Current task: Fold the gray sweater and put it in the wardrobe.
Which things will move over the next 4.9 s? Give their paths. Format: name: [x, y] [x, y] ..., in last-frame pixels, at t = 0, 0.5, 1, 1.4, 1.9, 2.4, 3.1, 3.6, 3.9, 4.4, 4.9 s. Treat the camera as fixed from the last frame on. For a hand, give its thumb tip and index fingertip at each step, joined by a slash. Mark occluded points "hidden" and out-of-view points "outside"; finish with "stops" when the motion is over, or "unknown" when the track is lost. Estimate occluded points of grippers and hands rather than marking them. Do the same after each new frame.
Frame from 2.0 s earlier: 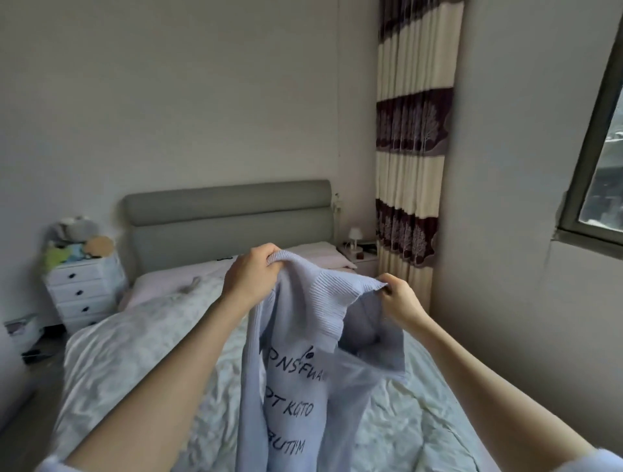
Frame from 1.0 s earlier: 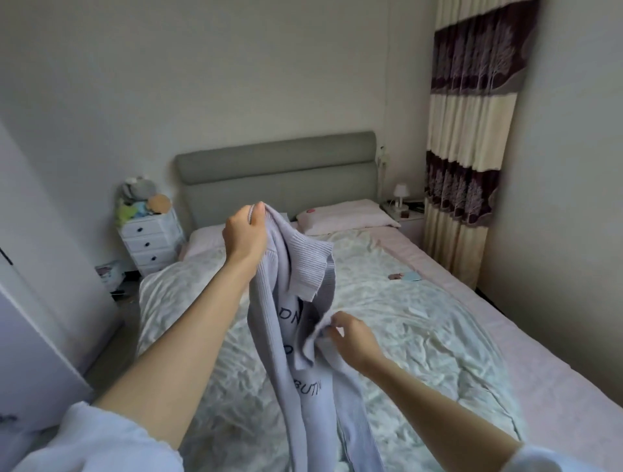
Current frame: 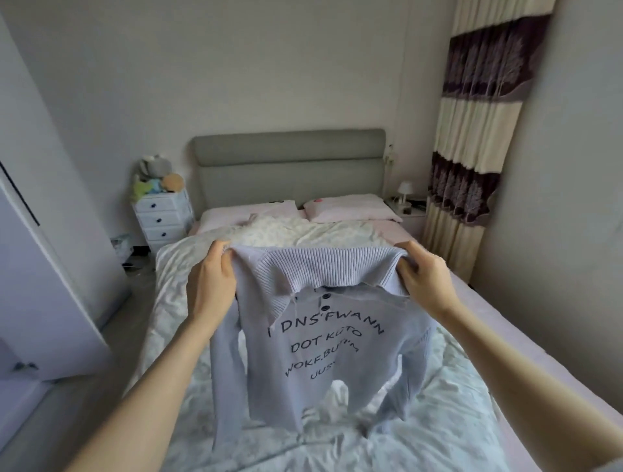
gray sweater with black lettering: [321, 336] outside outside [315, 422] [317, 423] [313, 439] [317, 415] [328, 390] [342, 381] [355, 361] [363, 367]
left hand: [221, 249]/[229, 247] [216, 377]/[224, 372] [232, 381]/[234, 387] [256, 362]/[251, 354] [294, 379]/[293, 366] [353, 421]/[354, 399] [372, 407]/[364, 384] [401, 408]/[403, 383] [416, 410]/[410, 402] [429, 394]/[420, 388] [435, 377]/[430, 376]
right hand: [400, 260]/[393, 254] [501, 358]/[531, 395] [387, 354]/[403, 370] [337, 343]/[338, 333] [315, 370]/[309, 360] [383, 404]/[385, 399] [429, 382]/[425, 374] [437, 403]/[444, 390] [451, 397]/[448, 383] [478, 386]/[477, 383] [485, 401]/[484, 399]

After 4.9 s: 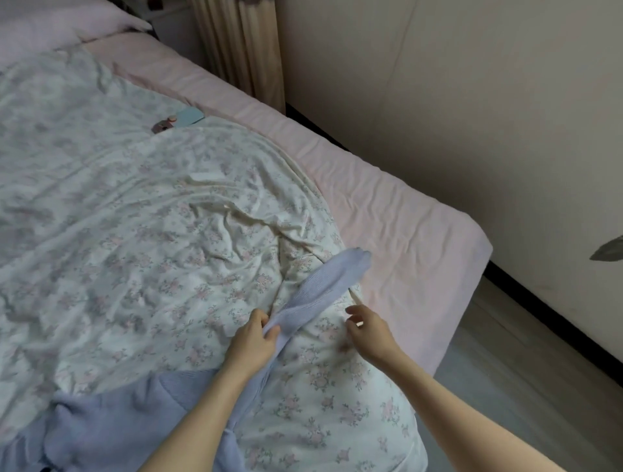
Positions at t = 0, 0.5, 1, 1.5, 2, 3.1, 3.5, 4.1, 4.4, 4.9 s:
gray sweater with black lettering: [141, 428] [160, 403] [163, 399] [149, 428] outside outside outside outside outside outside
left hand: [276, 322]/[268, 328] [314, 323]/[316, 324] [343, 301]/[351, 287] [271, 310]/[271, 309] [44, 396]/[144, 405] outside/[125, 471] [202, 397]/[188, 419] outside/[150, 471] outside outside
right hand: [348, 319]/[345, 308] [347, 293]/[351, 274] [368, 288]/[351, 304] [380, 268]/[382, 268] [120, 454]/[91, 427] [236, 423]/[238, 394] [239, 456]/[229, 422] outside/[188, 439] [205, 457]/[163, 438] [214, 470]/[182, 436]

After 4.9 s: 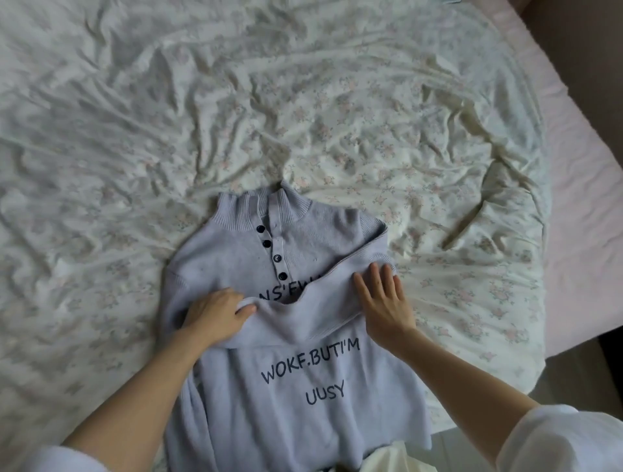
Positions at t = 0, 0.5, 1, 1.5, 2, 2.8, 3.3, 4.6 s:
gray sweater with black lettering: [290, 336] [290, 336] [300, 336] [308, 320] [294, 332] [279, 338] [272, 343] [289, 335]
left hand: [255, 303]/[239, 305] [222, 312]/[215, 286] [318, 288]/[316, 263] [342, 257]/[332, 222] [274, 304]/[264, 269] [101, 387]/[95, 415] [101, 407]/[129, 404] [202, 310]/[197, 276]
right hand: [372, 303]/[358, 266] [354, 287]/[352, 257] [383, 235]/[389, 212] [409, 219]/[411, 210] [349, 280]/[345, 254] [184, 429]/[179, 407] [170, 400]/[165, 381] [330, 298]/[320, 294]

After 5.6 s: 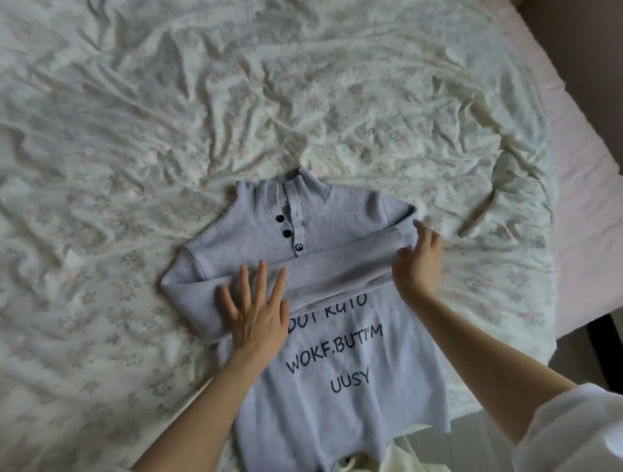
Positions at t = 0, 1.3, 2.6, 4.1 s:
gray sweater with black lettering: [321, 316] [317, 300] [344, 385] [340, 390]
left hand: [284, 312]/[281, 277] [251, 223]/[245, 221] outside [264, 374]/[248, 337]
right hand: [408, 250]/[417, 222] [323, 202]/[328, 194] [431, 431]/[418, 416] [396, 325]/[391, 281]

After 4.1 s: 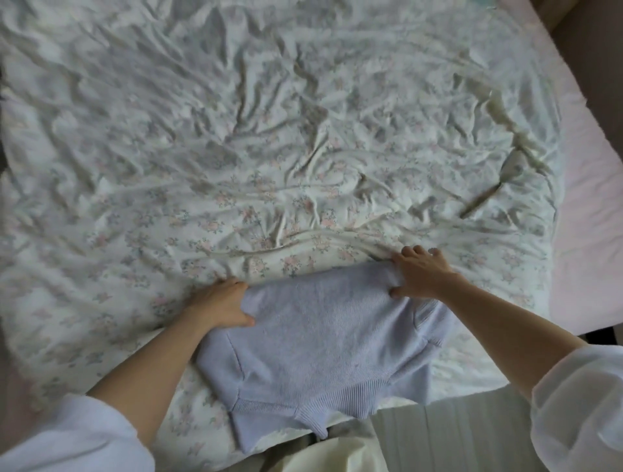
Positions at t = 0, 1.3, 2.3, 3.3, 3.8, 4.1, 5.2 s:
gray sweater with black lettering: [326, 346] [323, 260] [265, 270] [253, 278] [247, 282] [253, 286] [257, 287]
left hand: [256, 318]/[247, 286] [345, 299]/[339, 259] [205, 231]/[180, 232] [200, 262]/[215, 263] [193, 262]/[195, 272] [184, 273]/[190, 283] [225, 252]/[215, 260]
right hand: [387, 292]/[389, 253] [402, 234]/[417, 242] [258, 274]/[256, 266] [200, 265]/[210, 273] [255, 247]/[238, 231] [244, 260]/[231, 231] [283, 280]/[307, 265]

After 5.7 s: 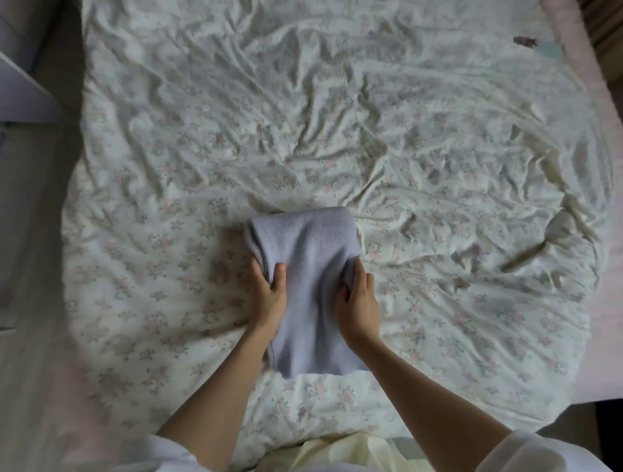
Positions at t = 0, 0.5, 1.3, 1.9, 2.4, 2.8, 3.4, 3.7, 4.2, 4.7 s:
gray sweater with black lettering: [310, 292] [261, 167] hidden hidden hidden hidden hidden hidden hidden hidden
left hand: [279, 263]/[250, 253] [154, 103]/[128, 81] unknown
right hand: [347, 280]/[355, 256] [349, 139]/[340, 97] unknown

